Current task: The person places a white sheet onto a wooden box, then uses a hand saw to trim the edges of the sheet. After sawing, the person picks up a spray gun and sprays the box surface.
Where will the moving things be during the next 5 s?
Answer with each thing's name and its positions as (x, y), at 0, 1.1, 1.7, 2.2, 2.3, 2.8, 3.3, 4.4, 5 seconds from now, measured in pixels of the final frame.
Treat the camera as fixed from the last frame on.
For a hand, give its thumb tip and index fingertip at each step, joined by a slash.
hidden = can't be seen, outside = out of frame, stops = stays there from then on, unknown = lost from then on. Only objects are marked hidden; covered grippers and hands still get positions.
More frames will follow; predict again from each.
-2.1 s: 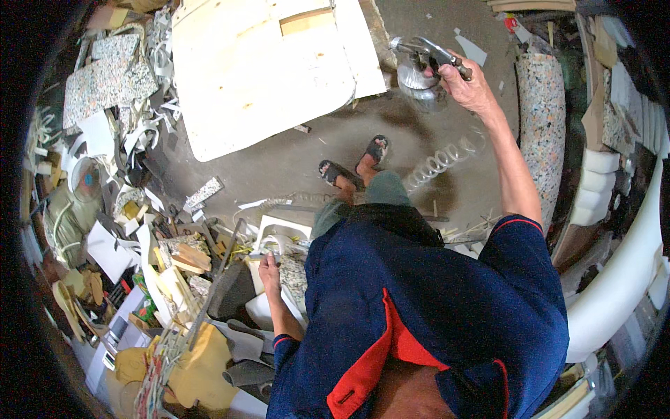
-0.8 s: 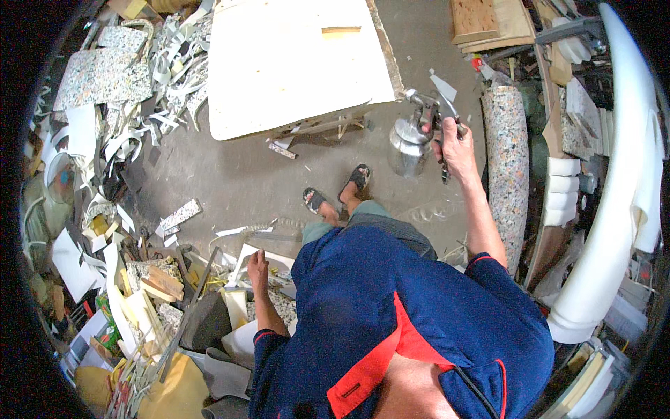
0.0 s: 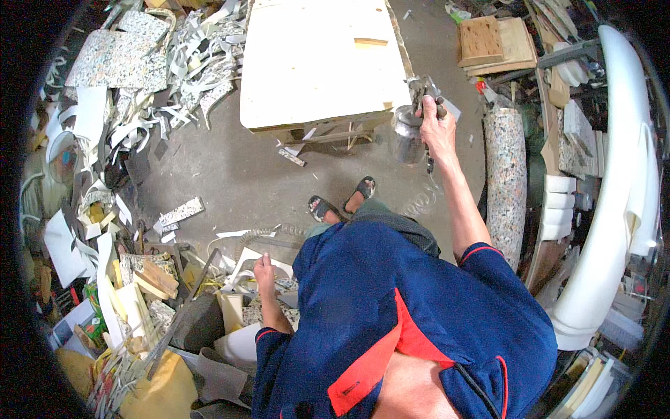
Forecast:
metal spray gun with cup and coiled hose: (415, 122) (364, 129) (345, 119) (362, 103) (370, 119) (406, 148) (431, 84) (432, 54) (438, 61)
left hand: (264, 253)/(270, 259) (265, 259)/(270, 264) (266, 263)/(273, 269) (266, 259)/(272, 264) (266, 257)/(272, 261) (266, 242)/(268, 249) (286, 239)/(291, 247) (342, 231)/(344, 238) (346, 222)/(353, 231)
right hand: (425, 98)/(420, 116) (380, 107)/(376, 123) (353, 93)/(357, 112) (379, 78)/(375, 96) (391, 94)/(387, 110) (424, 129)/(420, 145) (444, 75)/(439, 90) (440, 42)/(436, 59) (447, 44)/(440, 63)

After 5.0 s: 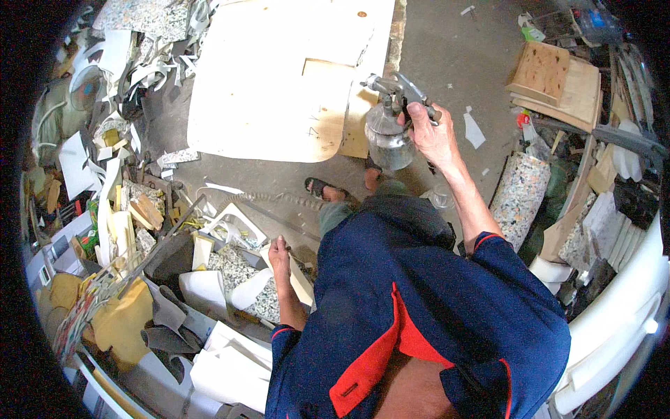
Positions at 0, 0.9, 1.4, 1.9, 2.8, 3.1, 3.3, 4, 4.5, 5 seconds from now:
metal spray gun with cup and coiled hose: (393, 120) (436, 87) (433, 84) (422, 85) (309, 214) (287, 214) (262, 219) (153, 162) (162, 78) (184, 8)
left hand: (279, 236)/(285, 244) (288, 241)/(294, 247) (296, 242)/(303, 249) (284, 236)/(290, 241) (180, 189)/(185, 194) (166, 169)/(171, 172) (159, 164)/(163, 167) (177, 12)/(180, 14) outside outside
right hand: (412, 100)/(404, 119) (445, 68)/(444, 83) (452, 56)/(442, 77) (437, 67)/(430, 82) (322, 218)/(324, 218) (299, 226)/(298, 223) (274, 228)/(274, 227) (145, 177)/(157, 174) (150, 87)/(161, 91) (175, 7)/(181, 17)

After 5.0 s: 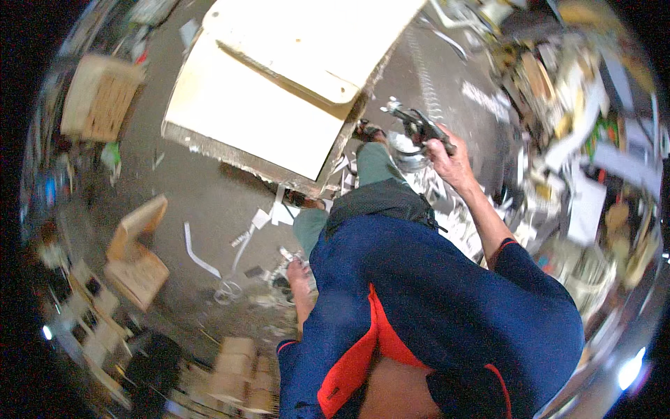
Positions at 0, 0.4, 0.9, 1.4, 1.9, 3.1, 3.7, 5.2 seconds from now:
metal spray gun with cup and coiled hose: (412, 136) (374, 173) (382, 169) (320, 179) (250, 158) (195, 99) (201, 105) (248, 144)
left hand: (290, 258)/(296, 261) (198, 252)/(204, 253) (223, 221)/(226, 231) (171, 155)/(171, 165) (154, 139)/(153, 150) (146, 143)/(146, 154) (149, 134)/(150, 144) (156, 128)/(157, 137)
right hand: (425, 141)/(421, 129) (391, 170)/(387, 172) (400, 174)/(392, 175) (334, 185)/(322, 197) (264, 168)/(260, 173) (189, 101)/(210, 101) (193, 108)/(216, 106) (252, 149)/(258, 151)

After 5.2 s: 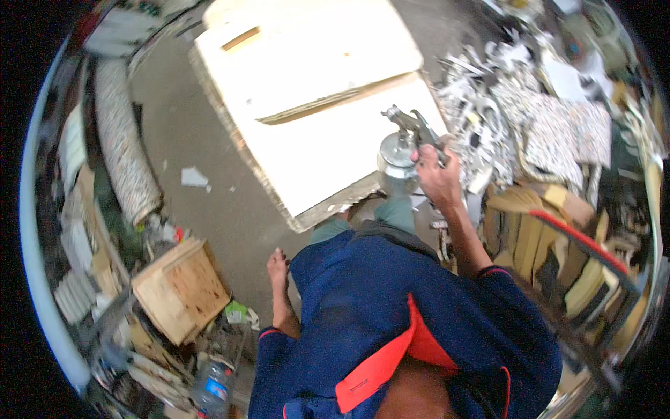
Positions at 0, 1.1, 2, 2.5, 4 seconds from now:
metal spray gun with cup and coiled hose: (406, 148) (375, 122) (489, 94) (483, 43) outside
left hand: (277, 249)/(284, 254) (281, 234)/(288, 241) (379, 221)/(378, 231) (411, 205)/(414, 215) (457, 51)/(461, 60)
right hand: (419, 144)/(414, 146) (394, 109)/(389, 121) (498, 87)/(485, 87) (490, 33)/(475, 37) outside

